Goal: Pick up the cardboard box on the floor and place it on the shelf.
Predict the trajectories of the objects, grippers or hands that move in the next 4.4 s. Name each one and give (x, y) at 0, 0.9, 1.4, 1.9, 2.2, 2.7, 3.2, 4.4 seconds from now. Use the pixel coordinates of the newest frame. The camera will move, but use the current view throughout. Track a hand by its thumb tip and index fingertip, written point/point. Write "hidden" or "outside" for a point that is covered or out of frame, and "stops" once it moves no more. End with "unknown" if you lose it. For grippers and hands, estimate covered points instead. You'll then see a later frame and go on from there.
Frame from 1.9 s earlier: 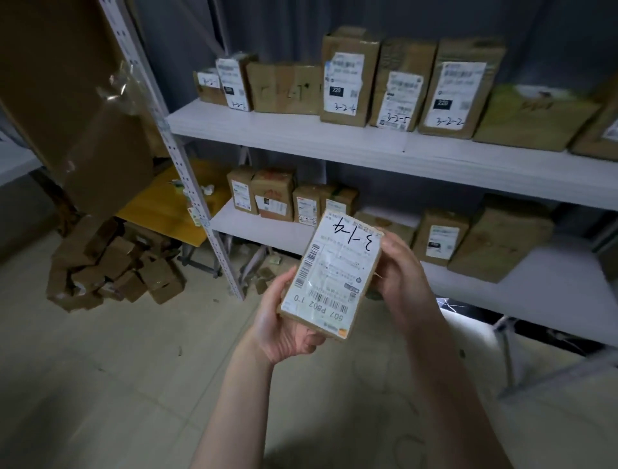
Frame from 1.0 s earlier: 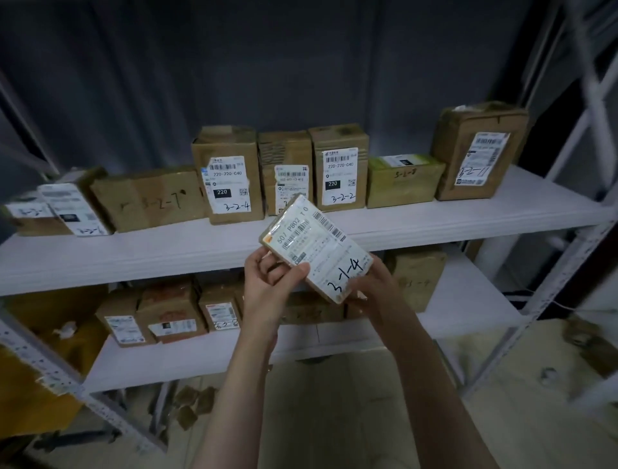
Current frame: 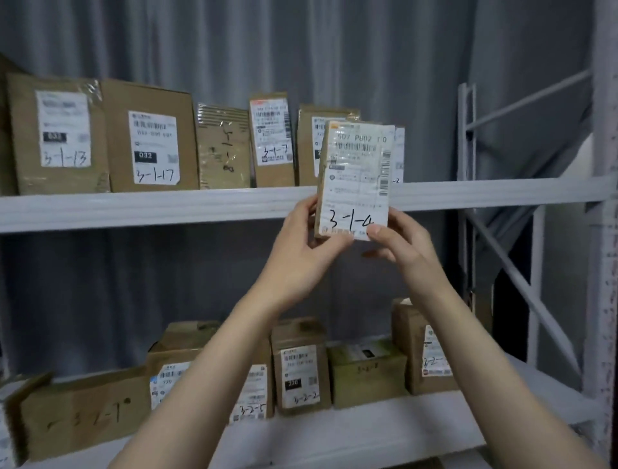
small white-labelled cardboard box marked 3-1-4: (355, 180) (451, 143) (435, 155) (444, 155) (444, 155) hidden hidden hidden
left hand: (355, 236)/(333, 197) (405, 166)/(395, 173) (392, 168)/(392, 175) (393, 160)/(383, 170) (371, 169)/(357, 168) outside unknown
right hand: (366, 231)/(366, 209) (449, 159)/(479, 144) (439, 175)/(439, 168) (428, 143)/(425, 129) (365, 136)/(359, 125) outside unknown

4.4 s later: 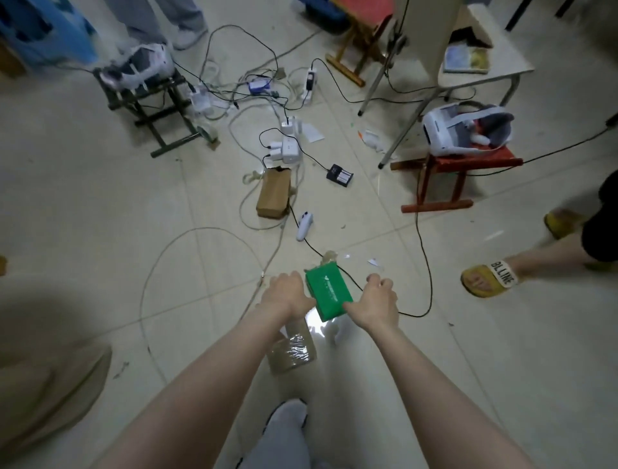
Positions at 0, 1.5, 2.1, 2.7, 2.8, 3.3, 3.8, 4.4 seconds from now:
green box marked 3-2-14: (328, 290) outside hidden hidden hidden hidden hidden hidden
left hand: (312, 294)/(295, 283) outside unknown
right hand: (343, 303)/(369, 282) outside unknown

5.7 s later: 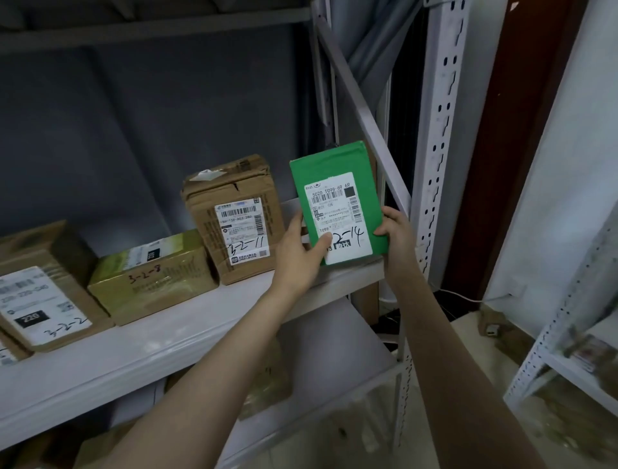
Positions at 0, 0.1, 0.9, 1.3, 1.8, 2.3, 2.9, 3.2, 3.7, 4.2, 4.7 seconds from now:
green box marked 3-2-14: (339, 205) (339, 209) (329, 210) (326, 208) (316, 207) (316, 209) (316, 209) hidden hidden hidden hidden
left hand: (328, 232)/(312, 206) (330, 238)/(312, 210) (331, 263)/(307, 243) (323, 267)/(302, 248) (322, 263)/(305, 250) (319, 263)/(305, 253) outside outside unknown
right hand: (374, 234)/(375, 213) (373, 235)/(373, 215) (341, 237)/(352, 222) (342, 245)/(358, 225) (344, 243)/(346, 226) (348, 250)/(350, 229) (187, 465)/(180, 468) outside unknown

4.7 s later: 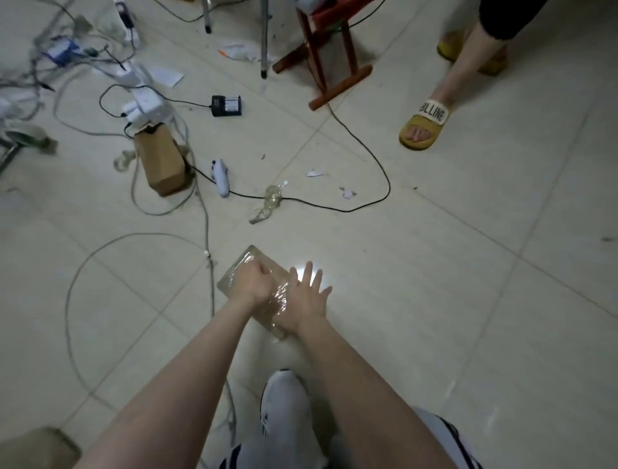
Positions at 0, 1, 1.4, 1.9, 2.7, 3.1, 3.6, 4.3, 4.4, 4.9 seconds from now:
tape-wrapped cardboard box marked 3-1-1: (261, 290) (581, 183) hidden hidden hidden hidden hidden hidden hidden hidden
left hand: (259, 278)/(268, 279) (414, 213)/(425, 217) unknown
right hand: (274, 313)/(297, 268) (457, 257)/(598, 232) unknown

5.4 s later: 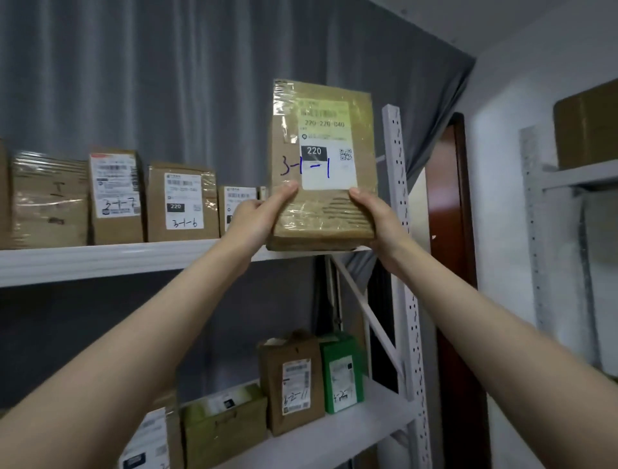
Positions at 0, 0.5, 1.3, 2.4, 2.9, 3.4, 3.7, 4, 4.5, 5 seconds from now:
tape-wrapped cardboard box marked 3-1-1: (323, 166) (348, 166) (336, 178) (317, 187) (314, 188) (302, 186) (301, 190) (301, 190) (301, 190) hidden
left hand: (301, 180)/(293, 204) (324, 199)/(320, 206) (313, 227)/(307, 225) (288, 195)/(283, 182) (279, 204)/(260, 185) (280, 204)/(261, 186) (277, 202)/(260, 176) (254, 210)/(238, 179) (83, 224)/(53, 184) outside
right hand: (345, 186)/(339, 198) (362, 181)/(372, 181) (342, 201)/(351, 202) (337, 207)/(349, 205) (335, 215)/(337, 214) (332, 223)/(329, 222) (330, 211)/(339, 200) (287, 199)/(294, 176) (124, 209)/(130, 186) outside

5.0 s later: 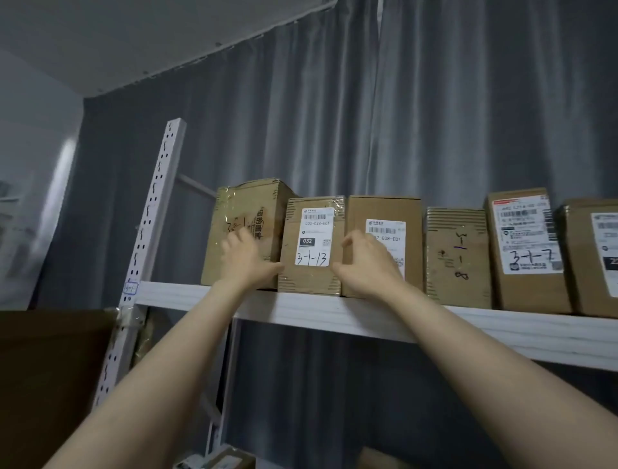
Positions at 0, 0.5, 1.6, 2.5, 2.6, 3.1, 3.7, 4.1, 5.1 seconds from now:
left hand: (283, 264)/(243, 234) (273, 263)/(219, 229) (278, 280)/(265, 249) outside/(244, 439) outside/(247, 438) outside/(249, 461) (362, 460)/(369, 431) outside outside
right hand: (333, 262)/(342, 239) (276, 275)/(286, 252) (266, 291)/(267, 289) outside/(352, 436) outside/(350, 438) outside/(349, 449) (385, 455)/(406, 433) outside outside

